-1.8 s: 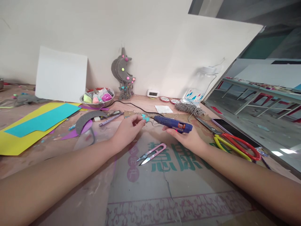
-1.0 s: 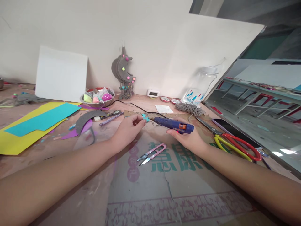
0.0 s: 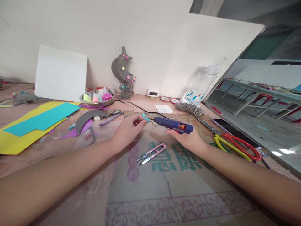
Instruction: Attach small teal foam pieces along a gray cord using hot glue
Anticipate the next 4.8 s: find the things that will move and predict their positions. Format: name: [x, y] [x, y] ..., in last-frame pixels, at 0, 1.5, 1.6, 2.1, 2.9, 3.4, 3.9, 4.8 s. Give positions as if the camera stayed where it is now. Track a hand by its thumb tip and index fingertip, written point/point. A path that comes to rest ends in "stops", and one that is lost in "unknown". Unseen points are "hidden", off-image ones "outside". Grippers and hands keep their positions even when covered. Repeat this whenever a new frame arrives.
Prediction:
blue hot glue gun: [174, 125] [174, 124] [174, 124] [176, 118] [175, 102] stops
right hand: [165, 130]/[168, 127] [166, 129]/[168, 127] [165, 130]/[168, 127] [170, 122]/[171, 124] [173, 105]/[176, 105] [157, 125]/[155, 113] [157, 125]/[153, 129] [158, 123]/[157, 127]

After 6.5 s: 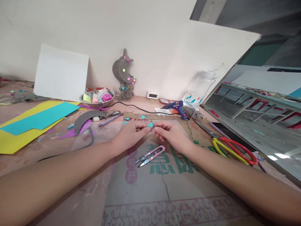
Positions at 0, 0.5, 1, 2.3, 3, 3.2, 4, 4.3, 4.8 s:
small teal foam piece on gray cord: [150, 125] [151, 128] [152, 128] [153, 129] [153, 133] [153, 133] [152, 133] [151, 133] [152, 130]
left hand: [152, 127]/[149, 137] [148, 129]/[146, 125] [147, 126]/[149, 128] [150, 131]/[148, 138] [150, 134]/[149, 140] [151, 134]/[149, 140] [152, 129]/[152, 131] [150, 129]/[150, 132] [149, 126]/[150, 130]
right hand: [154, 129]/[152, 129] [154, 130]/[154, 131] [155, 128]/[155, 130] [158, 125]/[154, 126] [153, 131]/[154, 132] stops

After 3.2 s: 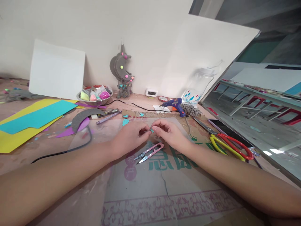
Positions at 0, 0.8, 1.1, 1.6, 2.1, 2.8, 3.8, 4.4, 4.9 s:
left hand: [149, 132]/[148, 137] [151, 126]/[150, 128] [149, 126]/[149, 129] [148, 123]/[149, 128] [144, 117]/[145, 123] [141, 115]/[140, 119] [149, 123]/[148, 129] stops

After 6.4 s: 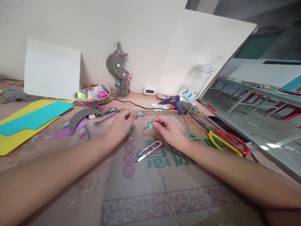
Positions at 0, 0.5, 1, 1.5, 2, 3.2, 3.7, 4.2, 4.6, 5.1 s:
blue hot glue gun: [172, 101] [172, 101] [172, 101] [172, 101] [172, 101] [172, 101] [176, 99] [182, 110] [174, 124] [171, 126]
small teal foam piece on gray cord: [150, 126] [149, 127] [148, 125] [148, 125] [149, 126] [145, 121] stops
left hand: [137, 112]/[137, 120] [147, 123]/[147, 128] [146, 119]/[148, 123] [146, 120]/[147, 125] [147, 123]/[149, 122] [143, 117]/[143, 122] [143, 117]/[142, 120] [144, 117]/[141, 123] stops
right hand: [153, 123]/[153, 127] [151, 124]/[152, 127] [151, 125]/[152, 128] [151, 125]/[152, 128] [151, 124]/[152, 128] [178, 106]/[179, 103] [177, 107]/[179, 103] [173, 115]/[173, 115] [166, 129]/[168, 129] [163, 131]/[170, 132]

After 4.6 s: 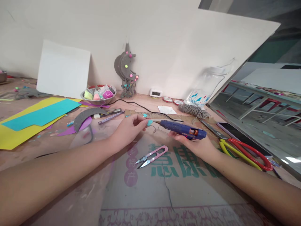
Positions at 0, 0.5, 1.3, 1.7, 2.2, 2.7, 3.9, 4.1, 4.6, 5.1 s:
right hand: [174, 134]/[175, 134] [170, 136]/[178, 137] [170, 138]/[177, 138] [169, 137]/[179, 138] [169, 138]/[179, 138] [169, 137]/[179, 138] [169, 138]/[176, 138] [169, 138]/[177, 138] stops

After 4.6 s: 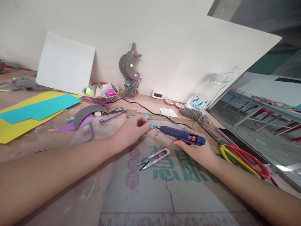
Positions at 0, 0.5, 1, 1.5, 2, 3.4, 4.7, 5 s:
blue hot glue gun: [182, 135] [181, 136] [202, 118] [182, 106] [183, 108] stops
small teal foam piece on gray cord: [153, 125] [153, 125] [152, 122] [153, 123] [153, 123] [156, 131] [156, 128] [157, 126]
left hand: [153, 124]/[149, 129] [153, 123]/[149, 128] [151, 120]/[148, 126] [152, 121]/[149, 126] [153, 121]/[150, 126] [156, 130]/[152, 134] [158, 132]/[157, 128] [154, 119]/[154, 123]
right hand: [172, 140]/[180, 141] [173, 140]/[181, 142] [192, 122]/[189, 125] [179, 109]/[180, 110] [171, 121]/[170, 115] [159, 130]/[158, 130] [159, 128]/[159, 134] [161, 126]/[162, 133]

